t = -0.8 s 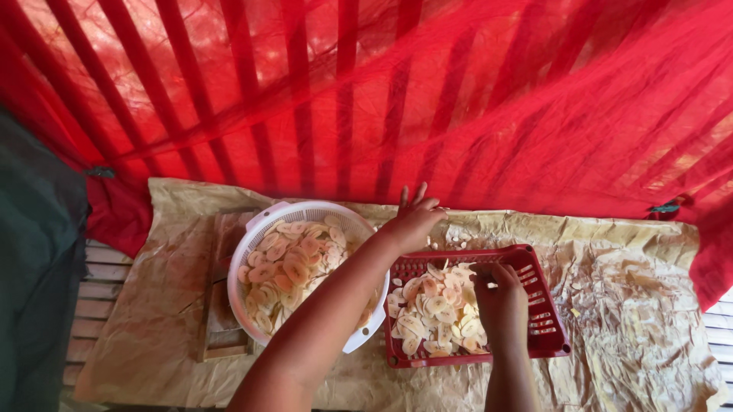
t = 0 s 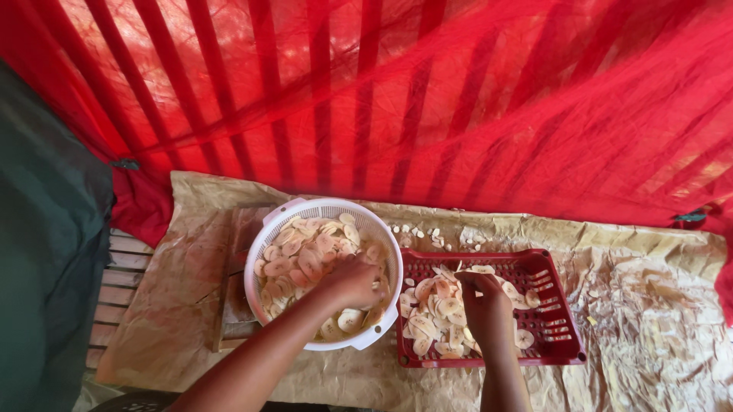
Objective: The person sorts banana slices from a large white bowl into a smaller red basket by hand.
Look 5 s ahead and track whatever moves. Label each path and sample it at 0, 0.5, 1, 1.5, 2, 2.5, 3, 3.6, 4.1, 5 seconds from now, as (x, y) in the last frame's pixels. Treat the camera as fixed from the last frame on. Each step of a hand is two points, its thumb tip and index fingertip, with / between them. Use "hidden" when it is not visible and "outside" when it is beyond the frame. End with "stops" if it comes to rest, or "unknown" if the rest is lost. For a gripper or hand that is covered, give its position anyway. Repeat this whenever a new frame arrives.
handful of banana slices: hidden (376, 288) (381, 245) (378, 244) (411, 272) (410, 274) (406, 273) (425, 277) (421, 282) (423, 283)
left hand: (381, 297)/(377, 280) (379, 298)/(381, 288) (371, 240)/(381, 229) (370, 248)/(379, 226) (402, 272)/(410, 257) (404, 276)/(410, 256) (402, 269)/(410, 262) (423, 292)/(424, 265) stops
right hand: (467, 282)/(461, 274) (438, 268)/(438, 267) (453, 231)/(448, 221) (404, 267)/(408, 247) (422, 281)/(421, 270) (447, 233)/(440, 220) (414, 277)/(408, 260) (449, 275)/(448, 263) (475, 279)/(479, 277) (474, 284)/(474, 278)

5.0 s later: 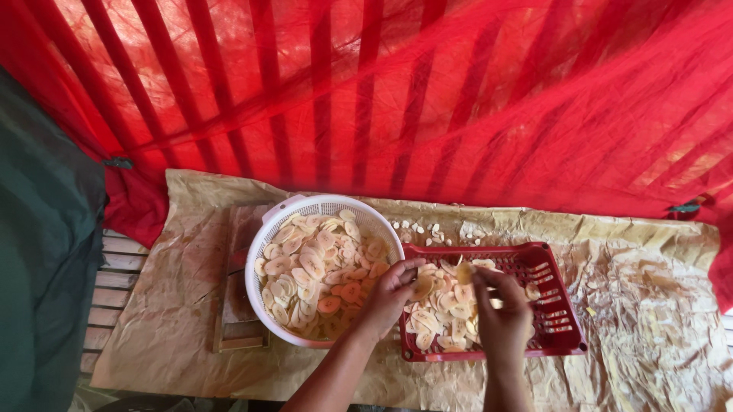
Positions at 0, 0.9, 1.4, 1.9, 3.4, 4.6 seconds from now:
handful of banana slices: (419, 280) (412, 269) (402, 268) (397, 265) (414, 271) (414, 276)
left hand: (416, 287)/(424, 262) (398, 286)/(404, 250) (392, 276)/(394, 250) (393, 272)/(390, 246) (406, 274)/(403, 251) (403, 270)/(408, 258)
right hand: (471, 281)/(472, 275) (426, 289)/(422, 287) (452, 221)/(458, 223) (401, 278)/(406, 252) (424, 290)/(429, 281) (426, 291)/(429, 285)

